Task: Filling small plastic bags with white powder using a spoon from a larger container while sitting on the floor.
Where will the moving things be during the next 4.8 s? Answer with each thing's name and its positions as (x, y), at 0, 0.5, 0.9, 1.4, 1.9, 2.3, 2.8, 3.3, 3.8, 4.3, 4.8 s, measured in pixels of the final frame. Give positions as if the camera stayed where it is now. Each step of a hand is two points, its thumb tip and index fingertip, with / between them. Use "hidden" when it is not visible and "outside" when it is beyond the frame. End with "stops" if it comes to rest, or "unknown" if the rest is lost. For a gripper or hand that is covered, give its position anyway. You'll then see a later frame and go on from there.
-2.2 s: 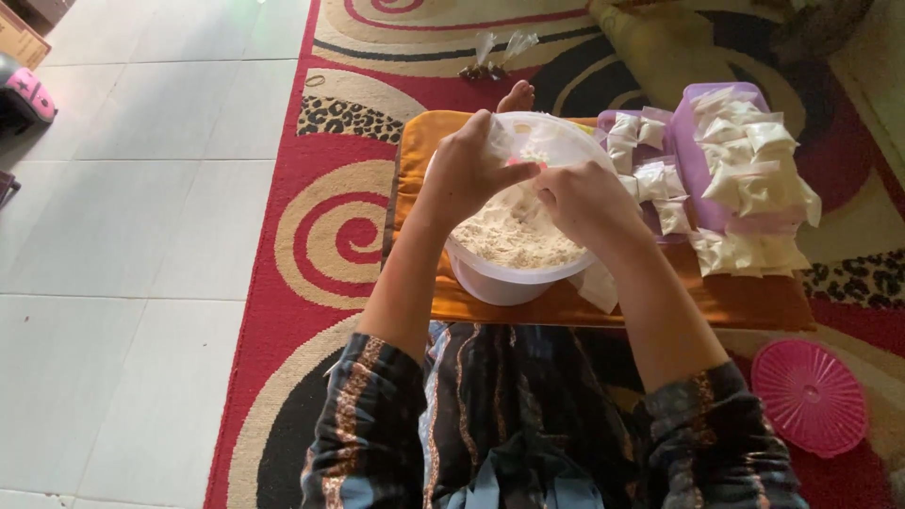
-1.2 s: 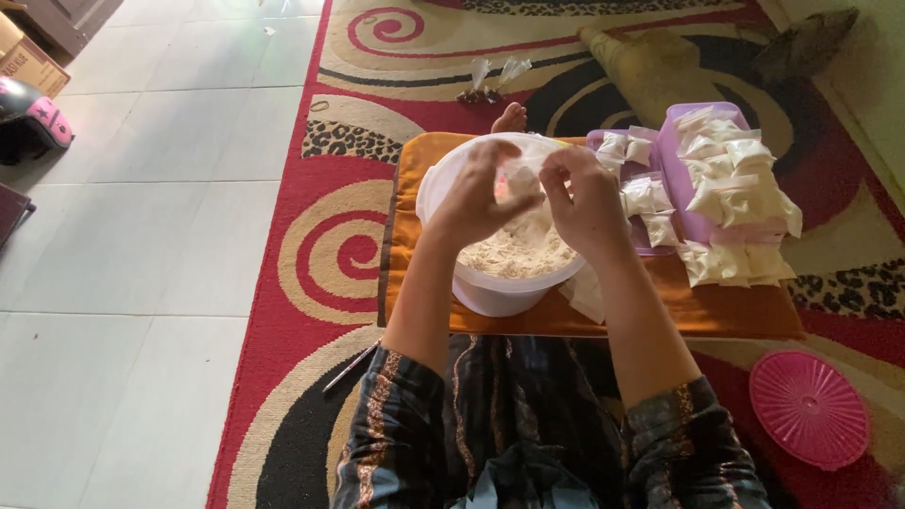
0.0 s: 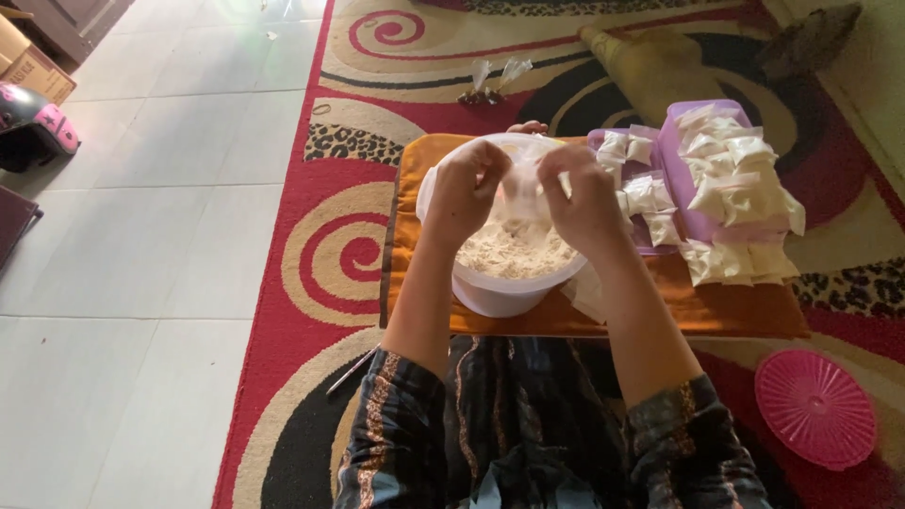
left hand: (505, 167)/(506, 166) (502, 165)/(506, 164) (500, 167)/(506, 164) (504, 167)/(512, 169) (511, 171)/(518, 170) (518, 181)/(521, 168) (519, 182)/(525, 158) (520, 188)/(509, 166) (509, 174)/(493, 156) (499, 161)/(480, 150) (496, 162)/(479, 148)
right hand: (545, 174)/(541, 174) (546, 167)/(543, 173) (535, 183)/(535, 179) (539, 191)/(542, 167) (535, 190)/(533, 161) (543, 187)/(546, 166) (539, 188)/(544, 163) (536, 188)/(543, 166) (538, 187)/(547, 167) stops

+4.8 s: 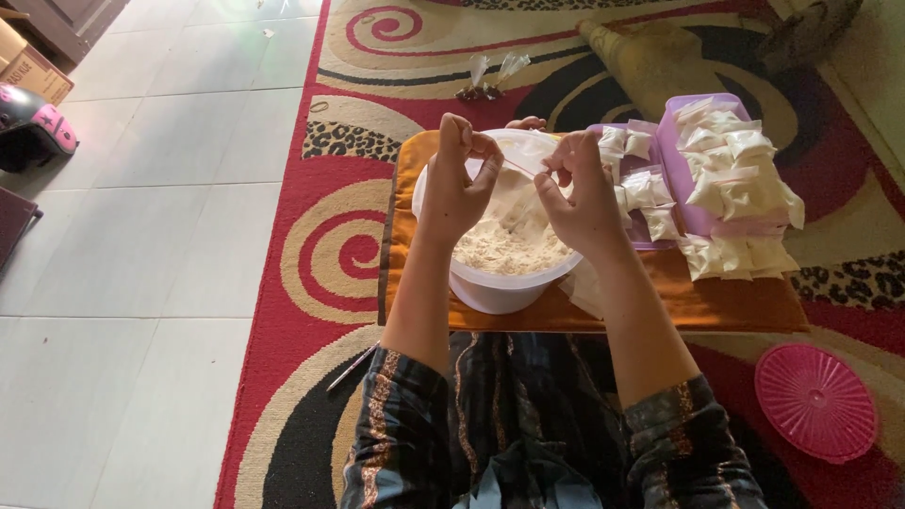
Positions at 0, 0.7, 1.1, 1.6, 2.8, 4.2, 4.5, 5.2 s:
left hand: (494, 157)/(475, 142) (513, 187)/(501, 166) (515, 184)/(501, 164) (514, 177)/(506, 165) (501, 162)/(492, 160) (495, 169)/(500, 167) (489, 166)/(494, 165) (537, 191)/(515, 155)
right hand: (541, 177)/(552, 158) (529, 188)/(536, 159) (529, 189)/(534, 161) (534, 188)/(538, 163) (536, 191)/(536, 164) (534, 190)/(533, 165) (533, 189)/(533, 164) (540, 170)/(542, 172)

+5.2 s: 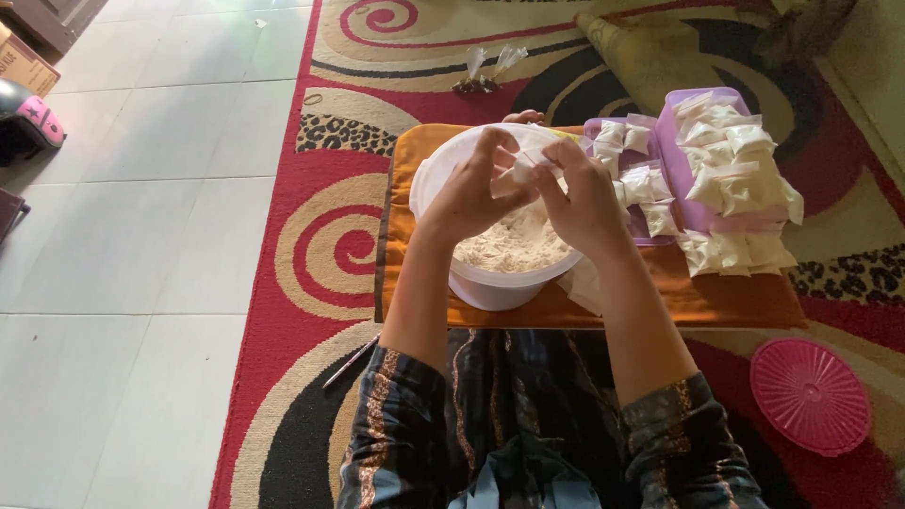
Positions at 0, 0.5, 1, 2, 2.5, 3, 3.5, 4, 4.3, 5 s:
small clear zip bag of white powder: (519, 171) (521, 168) (551, 149) (714, 245) (642, 205) (645, 216) stops
small clear zip bag: hidden hidden hidden hidden hidden hidden (606, 257) (674, 193) (583, 191) (541, 177)
left hand: (536, 185)/(513, 148) (531, 190)/(514, 146) (526, 175)/(504, 134) (507, 169)/(486, 135) (507, 171)/(486, 136) (508, 170)/(485, 134) (512, 170)/(488, 132) (515, 166)/(492, 134) (533, 183)/(516, 119) (521, 180)/(523, 170)
right hand: (539, 164)/(541, 166) (541, 165)/(543, 171) (575, 146)/(582, 148) (718, 247)/(718, 237) (640, 203)/(641, 179) (636, 229)/(635, 216) (612, 245)/(613, 242) (684, 186)/(692, 173) (608, 178)/(599, 151) (560, 172)/(576, 148)

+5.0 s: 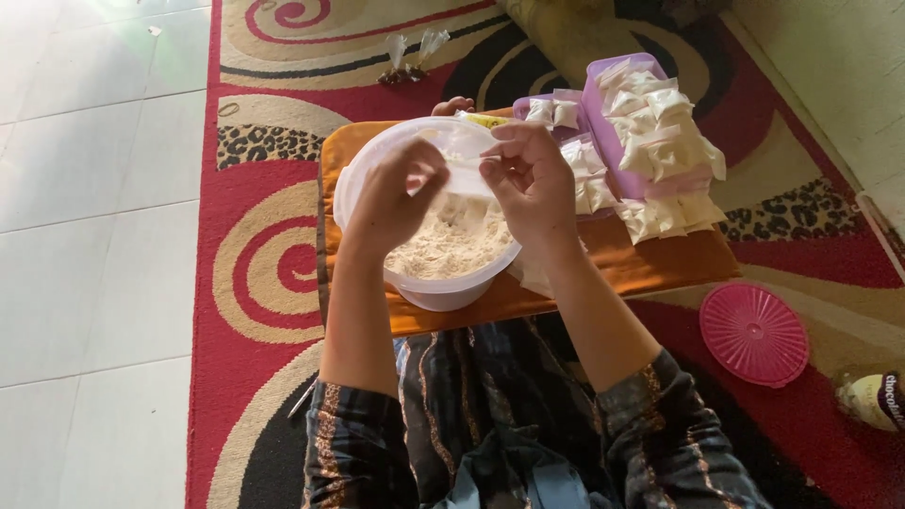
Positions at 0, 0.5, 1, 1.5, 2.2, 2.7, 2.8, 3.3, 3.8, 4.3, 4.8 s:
small clear zip bag: (465, 170) (450, 183) (457, 181) (453, 170) (448, 182) (441, 181) (441, 181) (444, 165) (436, 156) (448, 175) (449, 175)
left hand: (446, 175)/(446, 165) (438, 163)/(444, 146) (445, 175)/(437, 140) (440, 165)/(427, 132) (442, 169)/(429, 136) (441, 166)/(423, 138) (441, 165)/(422, 138) (430, 159)/(418, 132) (460, 171)/(424, 119) (466, 196)/(445, 150) (468, 202)/(435, 168)
right hand: (482, 163)/(494, 137) (462, 170)/(461, 139) (476, 174)/(466, 146) (475, 165)/(471, 156) (469, 173)/(466, 160) (456, 186)/(451, 177) (455, 187)/(450, 180) (473, 165)/(476, 166) (472, 166)/(471, 167) (465, 184)/(447, 188) (460, 192)/(449, 196)

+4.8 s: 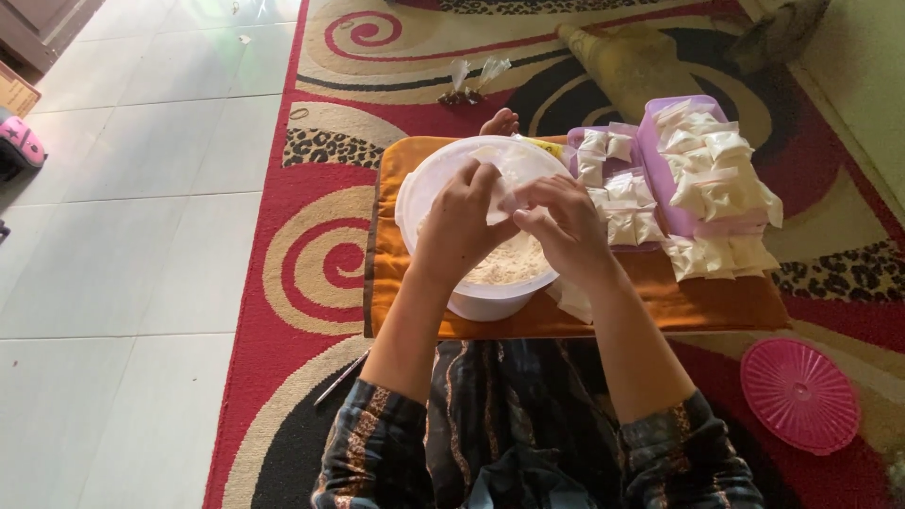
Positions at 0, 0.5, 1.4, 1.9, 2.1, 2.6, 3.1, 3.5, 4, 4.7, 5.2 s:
small clear zip bag: (508, 191) (511, 189) (507, 195) (507, 195) (507, 195) (444, 172) (424, 164) stops
metal spoon: hidden hidden hidden hidden hidden hidden (505, 194) (486, 193) (495, 177) (493, 200) (501, 183)
left hand: (521, 219)/(494, 183) (522, 222)/(495, 184) (514, 213)/(498, 181) (514, 215)/(496, 181) (515, 216)/(497, 181) (488, 164)/(438, 163) (464, 153)/(425, 176) (461, 152)/(427, 177) (465, 151)/(427, 175) (472, 150)/(432, 174) (467, 164)/(435, 164)
right hand: (518, 208)/(505, 210) (511, 212)/(496, 204) (506, 207)/(502, 211) (510, 210)/(504, 213) (512, 211)/(506, 213) (514, 183)/(533, 151) (508, 212)/(513, 191) (486, 203)/(485, 192) (503, 157)/(500, 164) (510, 157)/(502, 175) (532, 139)/(522, 146)

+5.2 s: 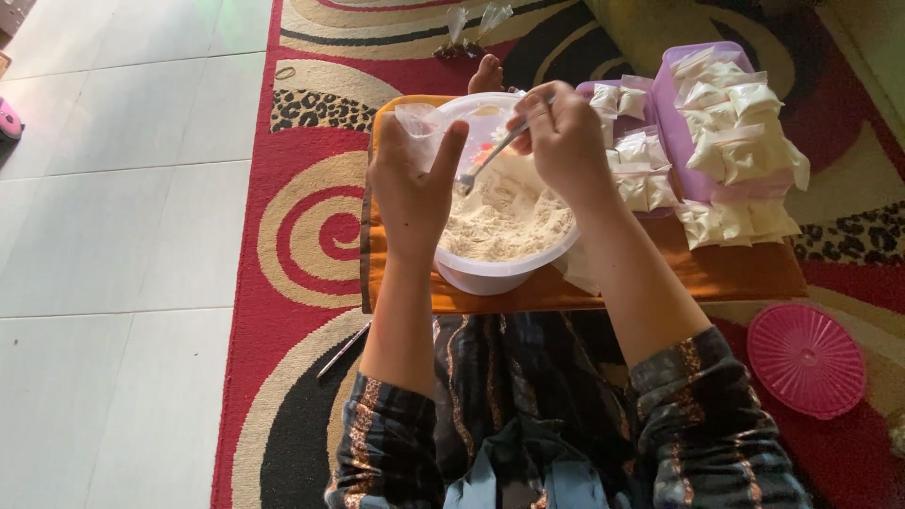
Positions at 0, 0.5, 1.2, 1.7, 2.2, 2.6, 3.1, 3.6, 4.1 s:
small clear zip bag: (419, 134) (470, 156) (475, 162) (471, 147) (458, 141) (457, 142) (470, 145) (479, 161) (476, 150)
metal spoon: (498, 148) (581, 87) (541, 106) (533, 121) (497, 158) (501, 156) (544, 120) (576, 93) (538, 125)
left hand: (459, 127)/(425, 129) (505, 172)/(448, 131) (512, 185)/(465, 141) (505, 162)/(452, 130) (491, 148)/(461, 132) (494, 152)/(459, 130) (500, 156)/(461, 141) (515, 182)/(472, 150) (508, 164)/(456, 133)
right hand: (532, 98)/(521, 106) (678, 29)/(665, 20) (591, 37)/(588, 40) (573, 106)/(568, 107) (507, 121)/(504, 126) (511, 127)/(505, 130) (586, 77)/(576, 76) (672, 11)/(667, 8) (598, 117)/(593, 124)

